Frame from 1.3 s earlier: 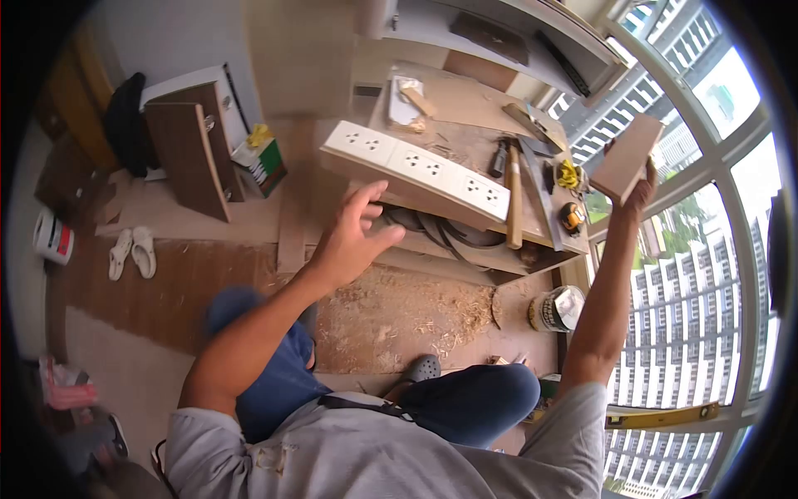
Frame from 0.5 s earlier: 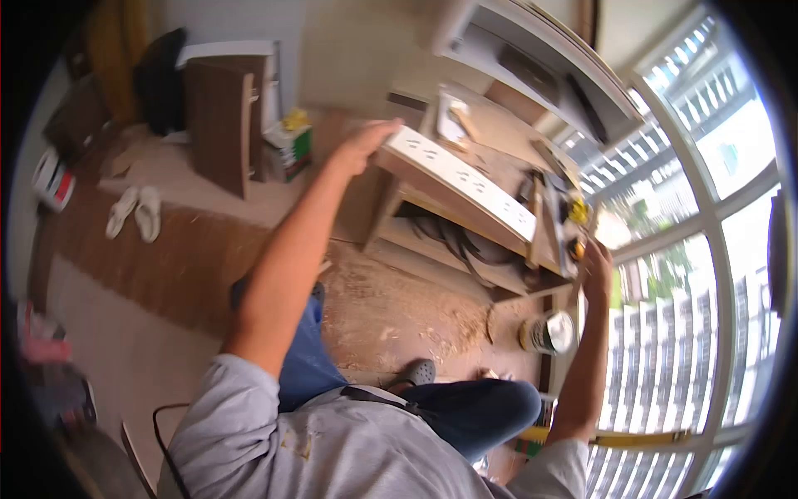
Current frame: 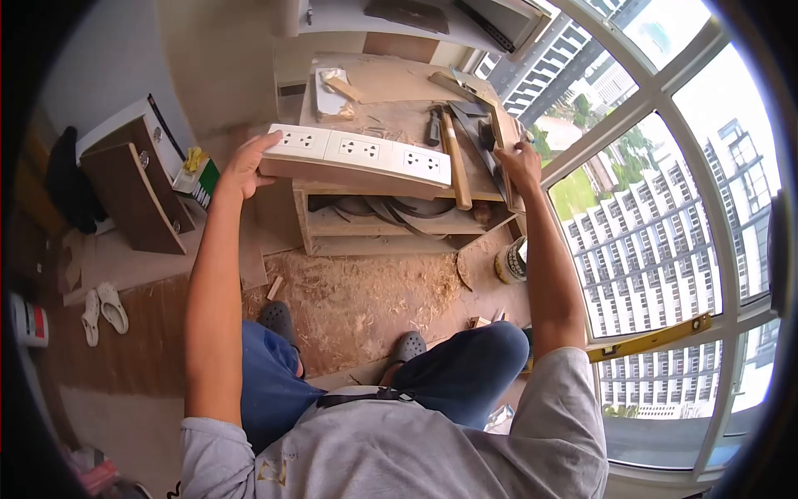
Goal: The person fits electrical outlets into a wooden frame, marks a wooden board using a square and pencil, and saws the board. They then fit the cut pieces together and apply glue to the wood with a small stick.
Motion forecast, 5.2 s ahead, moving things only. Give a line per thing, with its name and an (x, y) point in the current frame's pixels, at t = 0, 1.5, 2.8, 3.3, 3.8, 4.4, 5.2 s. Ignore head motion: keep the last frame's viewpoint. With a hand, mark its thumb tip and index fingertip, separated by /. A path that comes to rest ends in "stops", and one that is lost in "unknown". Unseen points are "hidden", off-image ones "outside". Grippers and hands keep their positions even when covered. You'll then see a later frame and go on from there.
U-shaped wooden frame: (353, 175) (354, 172) (382, 142) (382, 142) (420, 159) (377, 270) (336, 281)
white electrical outlet: (298, 141) (305, 142) (402, 75) (390, 77) stops
white electrical outlet: (360, 150) (358, 149) (401, 92) (394, 103) stops
white electrical outlet: (423, 163) (441, 99) (427, 82) (425, 94) stops
left hand: (278, 128)/(279, 133) (304, 160)/(313, 121) (407, 76)/(405, 68) (408, 114)/(413, 87) (395, 201)/(390, 116) (377, 298)/(342, 253) (351, 296)/(321, 279)
right hand: (498, 149)/(520, 143) (463, 106)/(461, 104) (441, 84)/(441, 84) (473, 96)/(481, 100) (533, 177)/(513, 177) (399, 225)/(395, 234) (342, 271)/(347, 264)

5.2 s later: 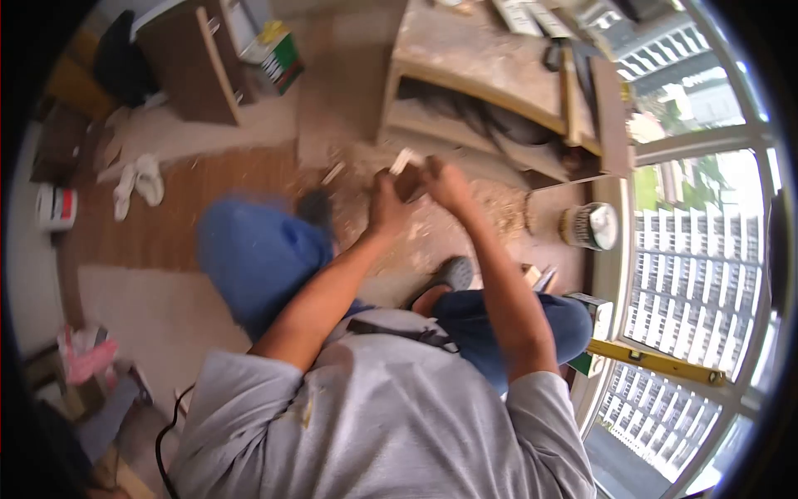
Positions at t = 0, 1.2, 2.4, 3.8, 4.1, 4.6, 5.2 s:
flat wooden board: (611, 115) (633, 151) (454, 176) (461, 183) (463, 185) (461, 184) (450, 181)
U-shaped wooden frame: (409, 177) (409, 200) stops
left hand: (420, 198)/(392, 172) (386, 147)/(368, 128) (398, 154)/(394, 152) (391, 163)/(387, 165) (394, 166)/(390, 172) (393, 164)/(388, 170) (406, 177)/(397, 174)
right hand: (420, 167)/(427, 162) (659, 166)/(621, 128) (474, 201)/(463, 164) (451, 194)/(444, 162) (456, 187)/(445, 161) (440, 197)/(440, 158) (429, 192)/(425, 157)

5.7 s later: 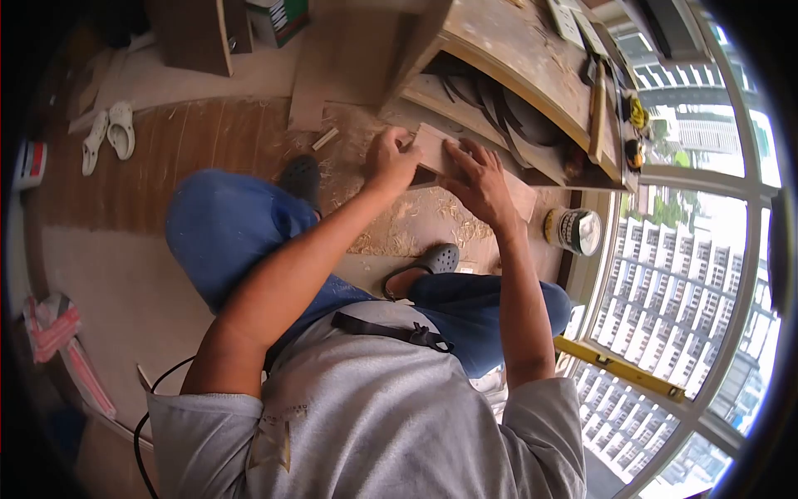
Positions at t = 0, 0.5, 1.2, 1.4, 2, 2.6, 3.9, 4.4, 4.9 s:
flat wooden board: (474, 168) (481, 177) (491, 183) (491, 183) (487, 183) (488, 183) (491, 187) (550, 108) (491, 37)
yellow pencil: hidden hidden (608, 101) (608, 101) (569, 291) (442, 190) hidden (605, 230) hidden
left hand: (415, 142)/(400, 127) (411, 146)/(414, 130) (440, 168)/(441, 161) (440, 168)/(441, 160) (439, 172)/(443, 160) (441, 170)/(446, 159) (437, 176)/(449, 161) (479, 92)/(476, 94) (433, 12)/(435, 19)
right hand: (449, 179)/(454, 142) (455, 182)/(452, 169) (617, 123)/(618, 117) (622, 115)/(622, 111) (562, 283)/(560, 276) (442, 179)/(438, 174) (455, 179)/(453, 175) (586, 225)/(574, 228) (640, 136)/(641, 135)

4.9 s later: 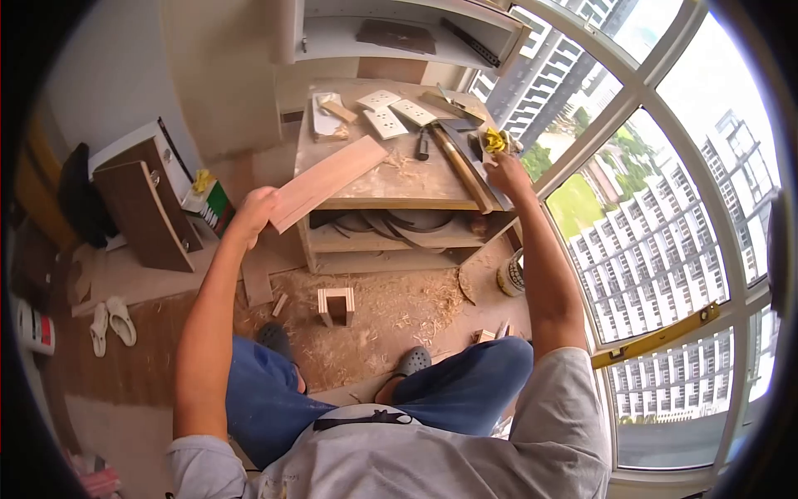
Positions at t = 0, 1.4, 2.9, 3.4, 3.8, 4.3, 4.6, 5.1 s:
flat wooden board: (327, 182) (336, 172) stops
yellow pencil: hidden (358, 199) (354, 194) (342, 181) (328, 187) (317, 186) (304, 170) (308, 179)
metal try square: (471, 152) (333, 195) (315, 213) stops
left hand: (281, 190)/(287, 192) (285, 168)/(276, 157) (290, 186)/(263, 166) stops
right hand: (489, 160)/(494, 158) (343, 199)/(336, 209) (361, 199)/(363, 182) (359, 190)/(352, 179) (349, 191)/(341, 185) (332, 195)/(332, 194) (315, 181)/(316, 182) (325, 187)/(327, 188)

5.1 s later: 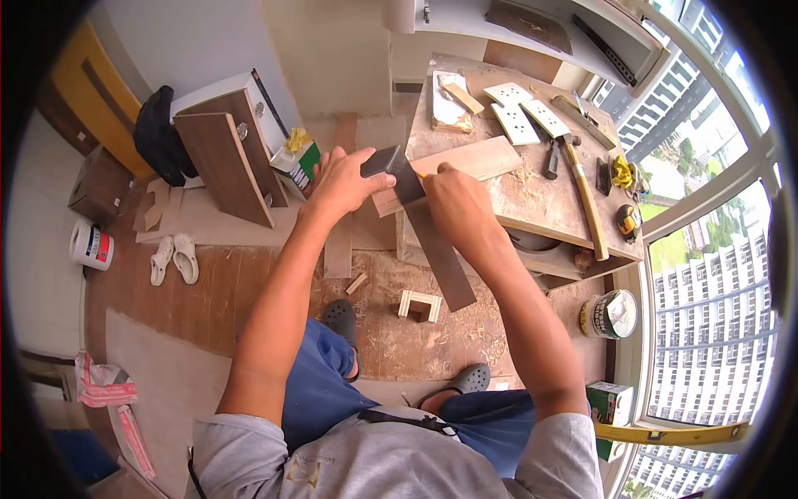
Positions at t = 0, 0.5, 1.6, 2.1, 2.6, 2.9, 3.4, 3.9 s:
flat wooden board: (449, 168) (448, 170) (444, 174) (449, 168) (440, 170) (415, 153) (568, 286) (448, 183)
yellow pencil: (420, 176) (430, 195) hidden (599, 134) (607, 170) stops
metal try square: (421, 217) (423, 217) (624, 158) (598, 178) stops
hand saw with orange handle: hidden hidden hidden hidden hidden (585, 421) (561, 399) hidden
left hand: (390, 181)/(366, 149) (391, 179)/(367, 149) (402, 214)/(370, 149) (411, 204)/(391, 165) (395, 200)/(389, 168) (365, 154)/(348, 124) (417, 487)/(449, 443) (391, 225)/(366, 157)
right hand: (439, 192)/(441, 193) (448, 207)/(449, 209) (635, 169)/(628, 179) (603, 153)/(611, 154) (528, 266)/(524, 261) (623, 405)/(620, 399) (564, 403)/(566, 398) (538, 403)/(543, 400)

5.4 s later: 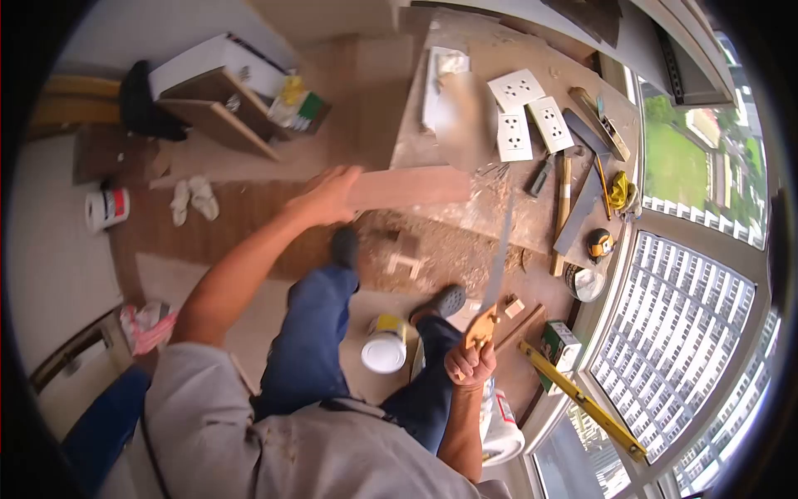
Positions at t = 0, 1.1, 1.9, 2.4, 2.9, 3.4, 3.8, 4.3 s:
hand saw with orange handle: (495, 277) hidden (360, 192) (358, 205) (357, 187) (363, 165) (354, 204) (349, 207)
left hand: (347, 208)/(357, 170) (347, 203)/(361, 166) (369, 161)/(365, 170) (369, 159)/(362, 168) (371, 159)/(363, 167) (350, 188)/(354, 167) stops

